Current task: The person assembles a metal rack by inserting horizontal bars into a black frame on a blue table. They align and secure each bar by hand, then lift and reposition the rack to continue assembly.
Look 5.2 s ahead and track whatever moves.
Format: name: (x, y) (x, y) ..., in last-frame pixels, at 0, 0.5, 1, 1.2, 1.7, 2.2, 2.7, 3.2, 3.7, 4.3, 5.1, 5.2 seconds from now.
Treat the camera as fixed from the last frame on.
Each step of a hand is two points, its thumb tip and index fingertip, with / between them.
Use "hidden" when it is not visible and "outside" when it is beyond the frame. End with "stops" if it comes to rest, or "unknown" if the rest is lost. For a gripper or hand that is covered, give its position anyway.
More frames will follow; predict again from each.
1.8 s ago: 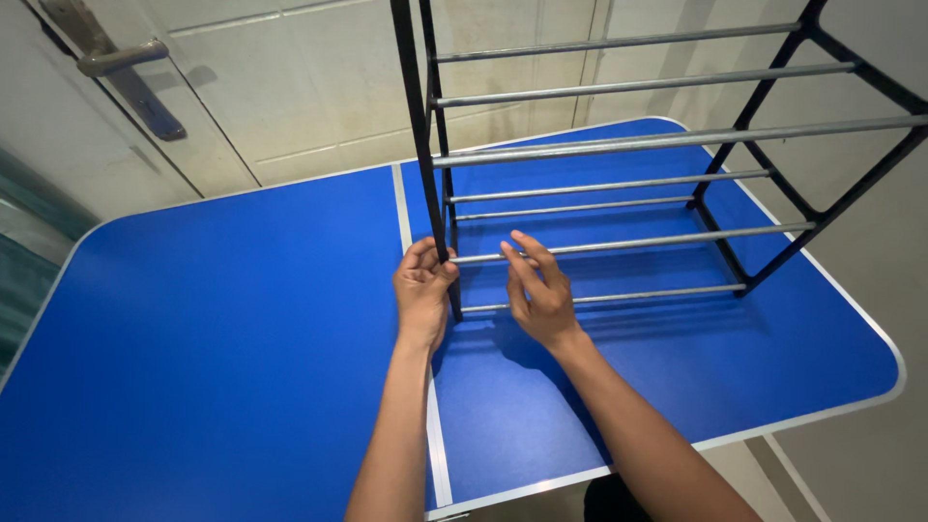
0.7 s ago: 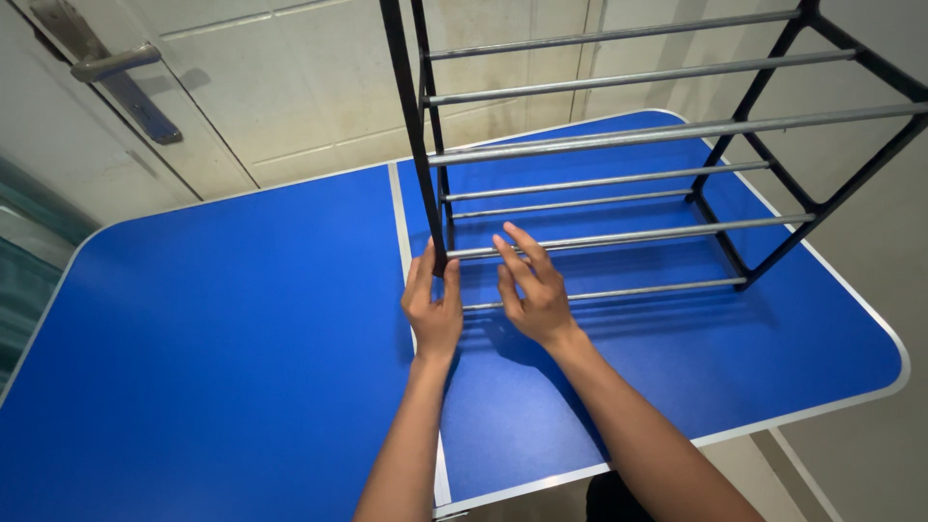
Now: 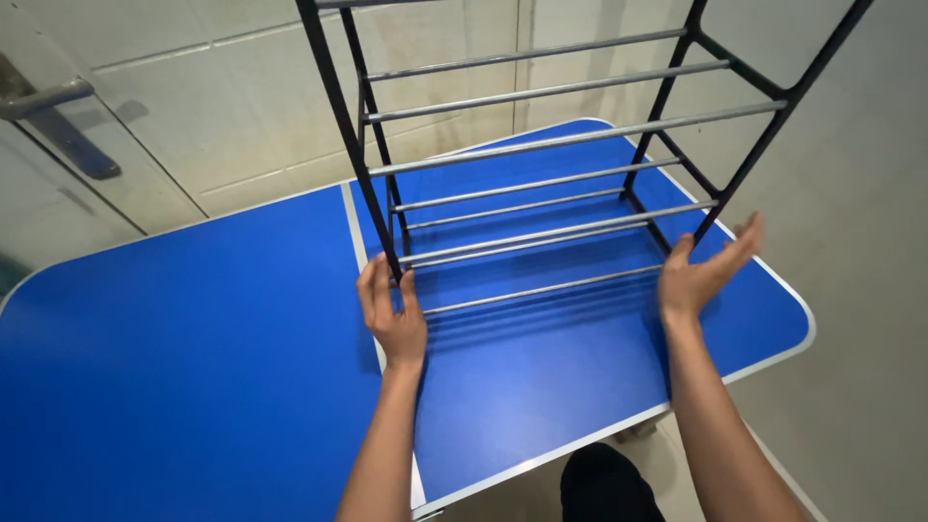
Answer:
black shoe rack with metal bars: (548, 142) (548, 144) (532, 143) (535, 152) (532, 148) (525, 148) (529, 145) (534, 148) (538, 140) (593, 171) (594, 150) (597, 149)
left hand: (408, 272)/(385, 254) (416, 283)/(389, 254) (417, 280)/(369, 250) (419, 282)/(372, 248) (418, 284)/(371, 246) (419, 296)/(377, 259) (413, 299)/(386, 266) (408, 293)/(356, 267) (396, 293)/(355, 256) (563, 148)/(602, 88) (627, 13)/outside (623, 13)/outside
right hand: (689, 238)/(759, 217) (666, 245)/(721, 207) (663, 245)/(701, 211) (669, 246)/(724, 211) (656, 249)/(708, 215) (639, 249)/(679, 217) (655, 249)/(667, 237) (651, 246)/(688, 223) (669, 235)/(693, 201) (832, 42)/outside (859, 14)/outside (858, 12)/outside

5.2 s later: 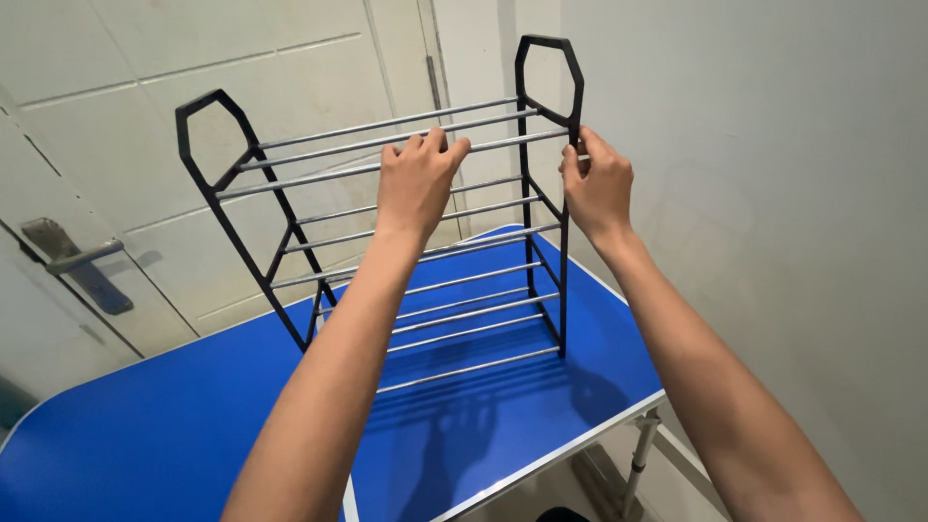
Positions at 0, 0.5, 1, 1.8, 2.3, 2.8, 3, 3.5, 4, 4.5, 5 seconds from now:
black shoe rack with metal bars: (428, 239) (429, 240) (428, 245) (422, 246) (415, 253) (417, 246) (418, 245) (415, 246) (420, 242) (429, 245) (428, 244)
left hand: (435, 164)/(459, 146) (434, 163)/(463, 144) (434, 167)/(462, 146) (255, 179)/(172, 168) (248, 222)/(205, 195) (290, 278)/(254, 258) (287, 282)/(281, 269) (301, 308)/(288, 291) (333, 334)/(311, 326) (341, 347)/(320, 334) (367, 374)/(320, 355)
right hand: (570, 147)/(572, 130) (566, 152)/(570, 134) (566, 154)/(569, 135) (560, 160)/(561, 137) (560, 165)/(562, 139) (558, 232)/(563, 204) (557, 234)/(563, 207) (553, 238)/(557, 214) (557, 250)/(549, 237) (562, 284)/(557, 268) (558, 303)/(554, 297)

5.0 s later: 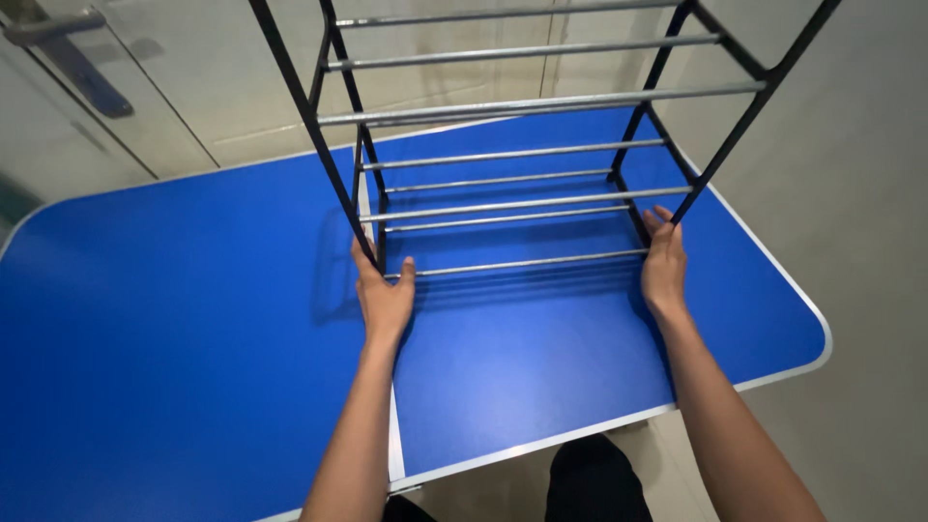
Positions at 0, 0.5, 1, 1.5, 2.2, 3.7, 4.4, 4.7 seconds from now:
black shoe rack with metal bars: (519, 101) (522, 107) (519, 101) (537, 107) (552, 121) (448, 260) (454, 245) (454, 242)
left hand: (409, 261)/(353, 228) (400, 274)/(355, 229) (385, 267)/(376, 246) (386, 274)/(385, 259) (389, 352)/(381, 328) (281, 400)/(292, 350) (300, 379)/(298, 340) (310, 347)/(297, 322)
right hand: (670, 222)/(659, 209) (642, 233)/(666, 210) (661, 238)/(680, 212) (665, 243)/(680, 218) (702, 263)/(713, 242) (677, 280)/(620, 258) (640, 286)/(604, 268) (618, 268)/(597, 258)

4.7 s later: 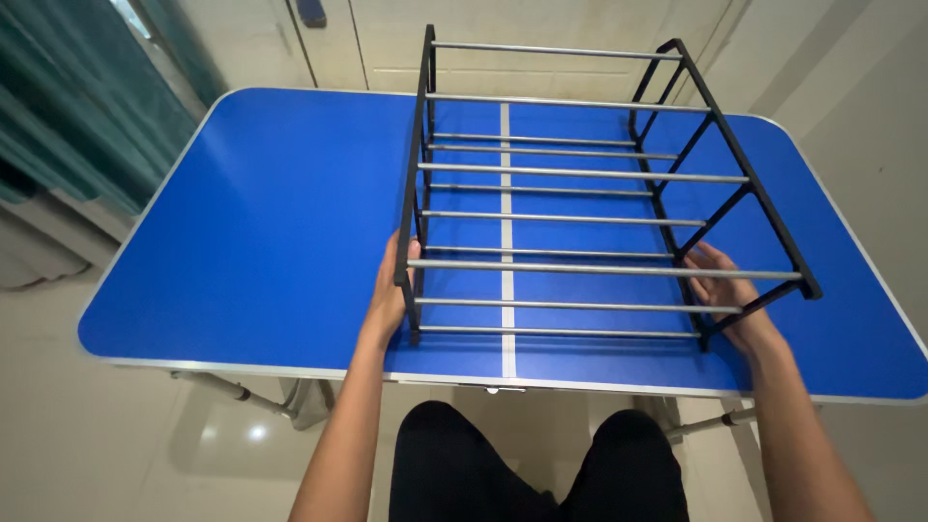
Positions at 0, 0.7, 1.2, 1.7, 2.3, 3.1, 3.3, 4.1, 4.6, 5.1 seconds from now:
black shoe rack with metal bars: (566, 188) (563, 195) (561, 188) (578, 196) (568, 212) (579, 102) (568, 129) (546, 152) (584, 136) (603, 135)
silver metal rod: (602, 270) (602, 270) (602, 270) (602, 270) (602, 270) (602, 270) (602, 270) (602, 270) (562, 286) (564, 290)
left hand: (416, 245)/(405, 223) (382, 267)/(400, 233) (394, 263)/(394, 244) (369, 269)/(376, 261) (386, 284)/(405, 257) (393, 300)/(381, 274) (390, 302)/(382, 277) (402, 303)/(396, 284) (416, 305)/(413, 292) (413, 306)/(412, 291)
right hand: (724, 259)/(700, 246) (730, 249)/(708, 228) (721, 249)/(708, 226) (855, 300)/(817, 273) (809, 256)/(775, 243) (711, 289)/(720, 263) (693, 284)/(701, 260) (438, 301)/(437, 277) (434, 315)/(431, 295) (429, 314)/(427, 299)

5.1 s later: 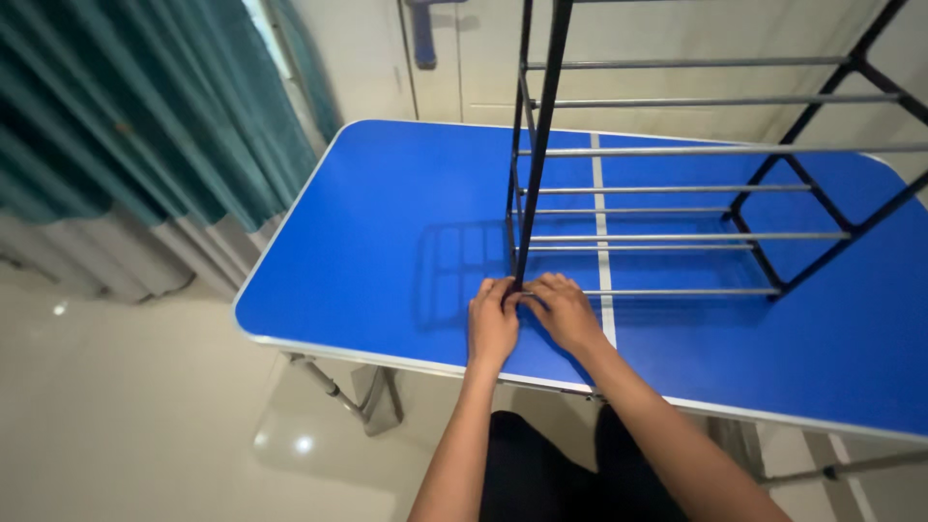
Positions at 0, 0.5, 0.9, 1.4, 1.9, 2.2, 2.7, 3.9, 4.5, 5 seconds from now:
black shoe rack with metal bars: (696, 149) (699, 142) (699, 142) (688, 156) (681, 168) (686, 169) (668, 170) (664, 157) (695, 134) (695, 134)
silver metal rod: (650, 293) (649, 293) (650, 297) (648, 300) (648, 300) (647, 296) (635, 301) (641, 328) (837, 301) (853, 356)
left hand: (513, 290)/(512, 278) (510, 292)/(507, 279) (506, 291)/(503, 277) (512, 291)/(500, 276) (622, 303)/(621, 297) (768, 314)/(780, 290) (776, 305)/(779, 299) (798, 318)/(815, 288) outside (818, 284)/(809, 258)
right hand: (524, 300)/(524, 288) (521, 300)/(521, 291) (518, 305)/(521, 294) (595, 325)/(589, 300) (816, 314)/(837, 290) (806, 302)/(809, 282) (803, 304)/(806, 285) (800, 302)/(812, 281) (731, 409)/(717, 376) (839, 466)/(832, 446)

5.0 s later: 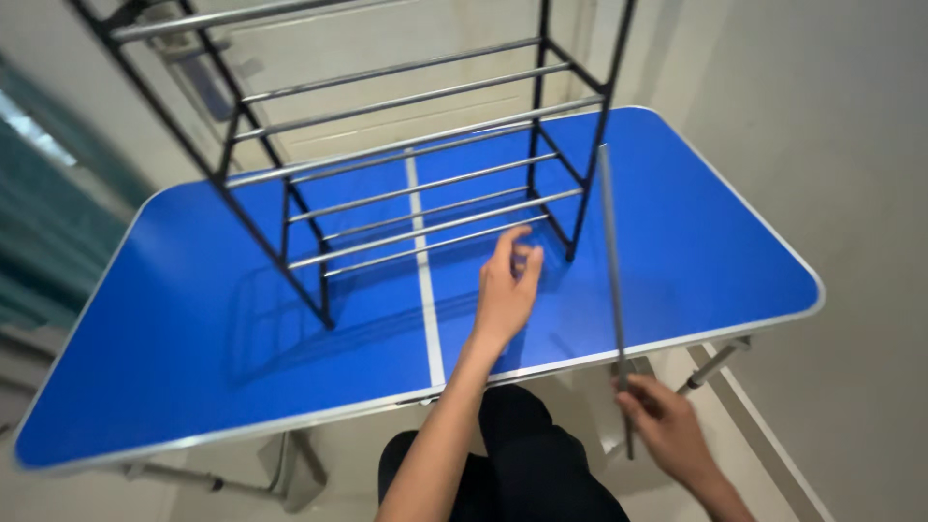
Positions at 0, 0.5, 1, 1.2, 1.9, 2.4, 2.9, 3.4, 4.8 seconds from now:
silver metal rod: (616, 297) (662, 265) (626, 207) (625, 215) (605, 214) stops
left hand: (538, 252)/(530, 230) (522, 271)/(518, 256) (512, 270)/(511, 261) (512, 269)/(511, 262) (278, 320)/(284, 323) (310, 275)/(300, 268) (304, 275)/(306, 265) (303, 276)/(311, 271) (294, 275)/(287, 279)
right hand: (621, 400)/(616, 383) (660, 304)/(671, 297) (634, 237)/(649, 229) (633, 240)/(648, 229) (486, 270)/(483, 257) (397, 261)/(397, 255) (411, 257)/(404, 259) (416, 255)/(414, 257) (511, 210)/(507, 217)

